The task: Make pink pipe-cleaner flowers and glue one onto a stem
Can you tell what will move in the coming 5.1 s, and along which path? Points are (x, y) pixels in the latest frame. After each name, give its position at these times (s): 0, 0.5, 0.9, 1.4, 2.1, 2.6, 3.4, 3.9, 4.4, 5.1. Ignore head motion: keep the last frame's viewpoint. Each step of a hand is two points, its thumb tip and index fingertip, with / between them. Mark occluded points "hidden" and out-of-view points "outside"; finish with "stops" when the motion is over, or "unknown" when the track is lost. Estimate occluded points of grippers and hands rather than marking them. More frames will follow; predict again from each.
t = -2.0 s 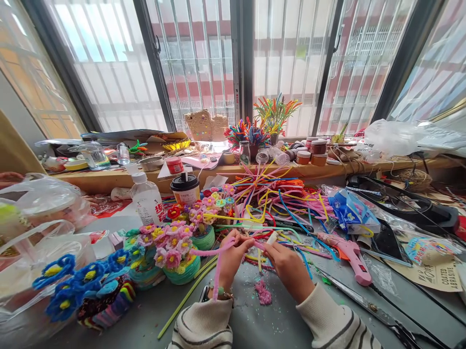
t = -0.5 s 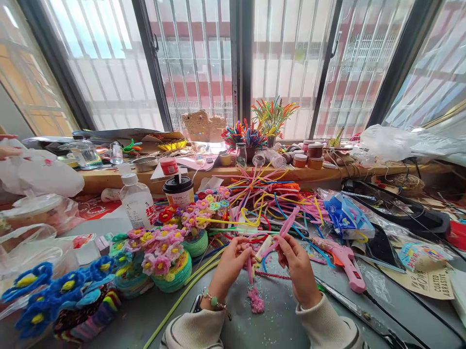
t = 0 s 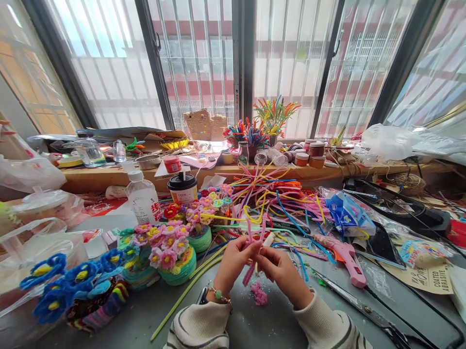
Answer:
pink pipe cleaner: (256, 248) (262, 237) (262, 235) (257, 237) (256, 240) (256, 240) (267, 260) (273, 246) (274, 243) (268, 238)
left hand: (262, 243)/(260, 251) (259, 240)/(259, 247) (256, 236)/(254, 242) (258, 238)/(256, 233) (254, 236)/(253, 237) (249, 233)/(250, 235) (271, 253)/(283, 270) (265, 247)/(267, 245) (268, 249)/(271, 244) (262, 239)/(260, 244)
right hand: (255, 255)/(253, 265) (274, 239)/(269, 237) (290, 232)/(285, 229) (273, 240)/(266, 241) (262, 255)/(262, 237) (271, 245)/(267, 247) (273, 241)/(267, 246) (288, 233)/(291, 247) (293, 231)/(285, 229) (274, 244)/(264, 239)

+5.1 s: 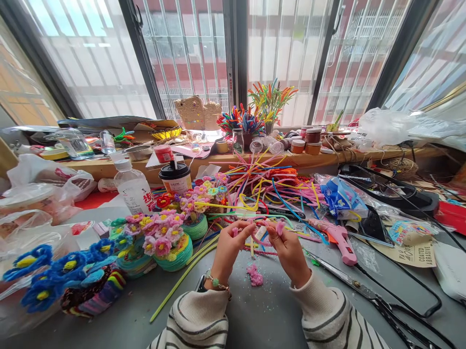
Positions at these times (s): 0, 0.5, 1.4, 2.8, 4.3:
pink pipe cleaner: (262, 224) (259, 235) (259, 241) (262, 239) (264, 231)
left hand: (256, 225)/(255, 230) (261, 231)/(261, 237) (260, 230)/(256, 239) (259, 228)/(265, 237) (261, 240)/(262, 225)
right hand: (268, 229)/(258, 225) (262, 234)/(254, 238) (262, 229)/(252, 229) (271, 222)/(267, 226) (275, 221)/(276, 231)

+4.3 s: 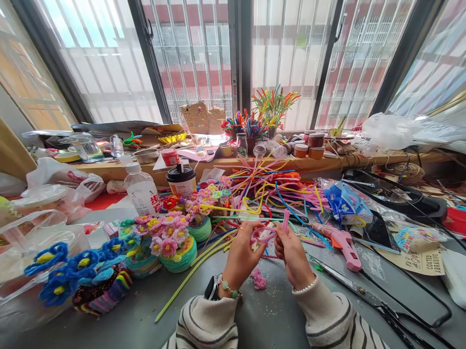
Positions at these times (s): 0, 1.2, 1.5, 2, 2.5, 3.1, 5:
pink pipe cleaner: (268, 234) (273, 229) (273, 220) (271, 231) (266, 234) (263, 234) (268, 227)
left hand: (265, 243)/(266, 228) (267, 237)/(268, 236) (259, 229)/(263, 235) (262, 229)/(265, 250) (261, 232)/(260, 233) (264, 237)/(262, 229) (265, 236)/(266, 231)
right hand: (279, 225)/(280, 234) (291, 218)/(283, 225) (293, 218)/(280, 227) (272, 228)/(271, 237) unknown

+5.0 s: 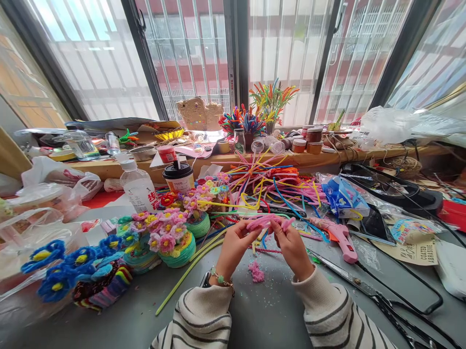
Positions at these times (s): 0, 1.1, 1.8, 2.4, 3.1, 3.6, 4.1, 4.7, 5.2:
pink pipe cleaner: (265, 222) (266, 234) (266, 234) (266, 237) (266, 240) (260, 231) (259, 232) (254, 231) (260, 232)
left hand: (262, 230)/(263, 225) (262, 230)/(263, 233) (266, 234)/(263, 233) (264, 230)/(264, 235) (270, 237)/(268, 234) (265, 233)/(261, 227) (264, 232)/(262, 229) (256, 227)/(258, 225) (266, 236)/(267, 230)
right hand: (272, 222)/(267, 231) (272, 231)/(262, 227) (269, 233)/(260, 230) (272, 237)/(257, 219) (273, 231)/(264, 213) (270, 224)/(265, 219) (265, 232)/(260, 227) (261, 235)/(257, 232) (267, 234)/(259, 224)

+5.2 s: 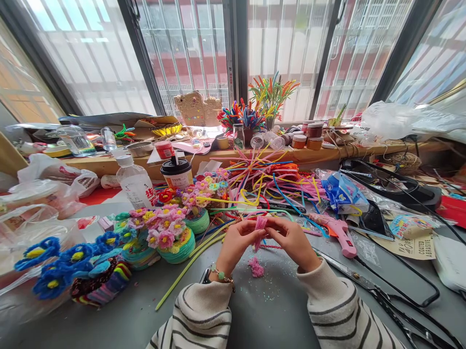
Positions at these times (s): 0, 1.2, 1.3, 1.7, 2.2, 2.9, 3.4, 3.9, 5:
pink pipe cleaner: (260, 228) (263, 238) (263, 238) (236, 216) (231, 211) (223, 208) (231, 211) (233, 210) (236, 212)
thin floral wire: hidden hidden hidden hidden hidden (268, 210) (259, 213) stops
left hand: (265, 231)/(266, 226) (269, 234)/(271, 240) (269, 235)/(271, 240) (246, 218)/(245, 215) (242, 216)/(239, 210) (230, 211)/(229, 206) (240, 214)/(239, 210) (239, 215)/(237, 209) (244, 217)/(241, 210)
right hand: (267, 230)/(258, 220) (267, 227)/(255, 222) (266, 228)/(255, 223) (263, 219)/(259, 214) (257, 215)/(253, 216) (276, 209)/(275, 209) (269, 214)/(267, 214) (267, 218)/(266, 223) (271, 216)/(266, 217)

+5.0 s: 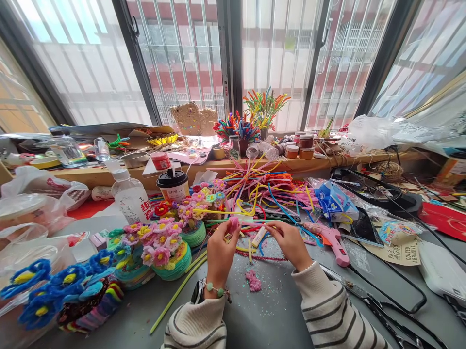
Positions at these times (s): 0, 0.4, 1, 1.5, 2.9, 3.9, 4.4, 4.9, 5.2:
pink pipe cleaner: (234, 224) (235, 224) (237, 225) (244, 230) (242, 228) (246, 232) stops
thin floral wire: (255, 225) (255, 225) (254, 227) (259, 231) (253, 230) (254, 236) stops
left hand: (241, 229)/(238, 222) (242, 230)/(239, 223) (241, 228)/(242, 224) (248, 232)/(250, 236) (246, 232)/(247, 234) (250, 234)/(249, 241) stops
right hand: (268, 227)/(263, 228) (267, 228)/(263, 231) (266, 228)/(262, 230) (269, 232)/(266, 235) (263, 235)/(260, 237) (259, 239)/(261, 244) stops

